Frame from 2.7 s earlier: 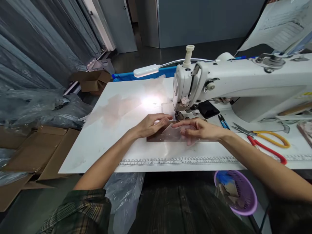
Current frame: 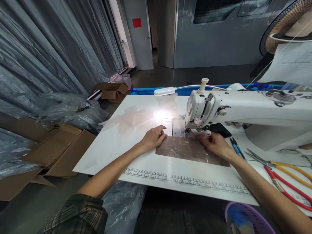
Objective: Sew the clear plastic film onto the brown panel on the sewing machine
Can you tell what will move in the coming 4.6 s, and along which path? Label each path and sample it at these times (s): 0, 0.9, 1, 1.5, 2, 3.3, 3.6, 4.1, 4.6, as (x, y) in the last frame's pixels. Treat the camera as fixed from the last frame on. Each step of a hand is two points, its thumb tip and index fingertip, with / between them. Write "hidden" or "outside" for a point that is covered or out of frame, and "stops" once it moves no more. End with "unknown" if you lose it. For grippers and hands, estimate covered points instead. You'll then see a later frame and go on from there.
sheer pinkish film piece: (180, 142) (171, 145) (172, 146) (175, 145) (175, 145) (175, 144) (180, 145) (182, 145) (183, 145)
left hand: (167, 136)/(167, 132) (170, 144)/(168, 134) (170, 143)/(167, 132) (168, 139)/(164, 129) (169, 140)/(163, 127) (166, 134)/(162, 125) (179, 141)/(179, 140) (182, 139)/(183, 136) (182, 141)/(185, 135)
right hand: (197, 138)/(202, 143) (182, 147)/(176, 144) (185, 150)/(177, 145) (190, 144)/(182, 141) (186, 145)/(181, 142) (192, 150)/(183, 148) (191, 151)/(182, 148) (193, 147)/(185, 143) (193, 148)/(185, 144)

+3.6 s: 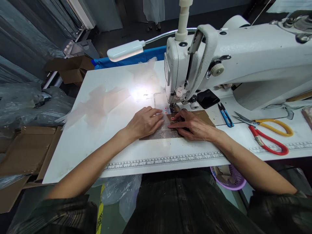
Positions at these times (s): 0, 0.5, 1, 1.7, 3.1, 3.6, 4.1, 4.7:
sheer pinkish film piece: (165, 126) (167, 125) (169, 125) (168, 123) (168, 120) (169, 116) (169, 116) (168, 113)
left hand: (162, 122)/(163, 120) (167, 118)/(168, 114) (167, 120)/(170, 112) (168, 119)/(170, 110) (168, 120)/(169, 111) (169, 126)/(170, 118) (169, 121)/(168, 113) (166, 112)/(165, 104)
right hand: (178, 130)/(168, 129) (179, 125)/(171, 122) (179, 126)/(171, 123) (179, 125)/(171, 123) (180, 125)/(171, 124) (179, 125)/(171, 123) (178, 124)/(170, 119) (183, 116)/(175, 112)

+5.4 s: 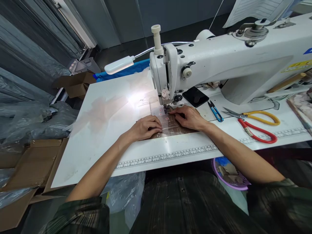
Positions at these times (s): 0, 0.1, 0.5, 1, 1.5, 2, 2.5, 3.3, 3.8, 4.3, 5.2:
sheer pinkish film piece: (164, 120) (164, 119) (161, 120) (163, 118) (165, 119) (163, 118) (162, 113) (159, 111) (159, 109) (158, 106) (156, 104)
left hand: (162, 131)/(162, 131) (162, 129)/(163, 130) (164, 131)/(164, 128) (163, 129)/(164, 129) (165, 133)/(166, 133) (164, 136)/(166, 135) (163, 134)/(164, 131) (164, 131)/(165, 123) (163, 128)/(165, 118) (163, 126)/(164, 115) (163, 125)/(164, 112)
right hand: (176, 115)/(169, 115) (177, 115)/(169, 115) (167, 130)/(167, 131) (174, 119)/(165, 116) (174, 121)/(165, 117) (174, 124)/(166, 123) (172, 122)/(166, 119) (171, 121)/(165, 118) (172, 122)/(166, 118) (178, 114)/(176, 117) (176, 106)/(179, 115)

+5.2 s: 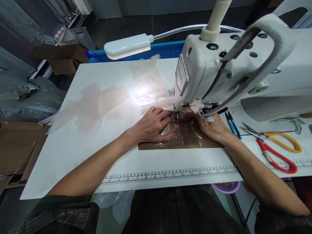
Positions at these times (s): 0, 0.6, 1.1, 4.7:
sheer pinkish film piece: (167, 107) (165, 106) (163, 104) (151, 97)
left hand: (172, 135)/(173, 118) (172, 132)/(174, 109) (172, 132)/(174, 108) (145, 103)/(139, 103)
right hand: (193, 115)/(193, 125) (194, 121)/(193, 125) (194, 120)/(194, 125) (196, 81)/(192, 87)

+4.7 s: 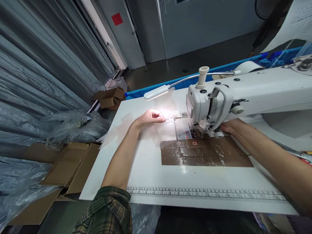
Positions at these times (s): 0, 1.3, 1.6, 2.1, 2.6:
sheer pinkish film piece: (172, 118) (182, 142) (177, 146) stops
blue thread snips: hidden (214, 152) (186, 143) stops
left hand: (167, 124)/(162, 124) (183, 148)/(183, 149) (182, 145)/(176, 149) (182, 144)/(176, 148) (181, 143)/(178, 146)
right hand: (206, 104)/(204, 108) (208, 151)/(207, 147) (187, 144)/(188, 147) (184, 144)/(189, 145) (189, 142)/(192, 149)

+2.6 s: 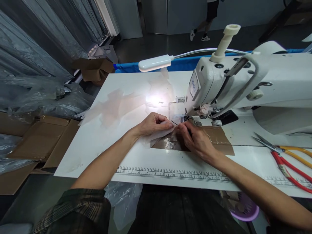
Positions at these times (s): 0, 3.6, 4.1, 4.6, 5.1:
sheer pinkish film piece: (168, 129) (164, 105) (162, 102) (172, 86) (163, 92)
blue thread snips: (179, 127) (271, 131) stops
left hand: (172, 128)/(169, 131) (153, 99)/(152, 93) (151, 96)/(147, 102) (167, 101)/(174, 96) (174, 121)/(177, 118)

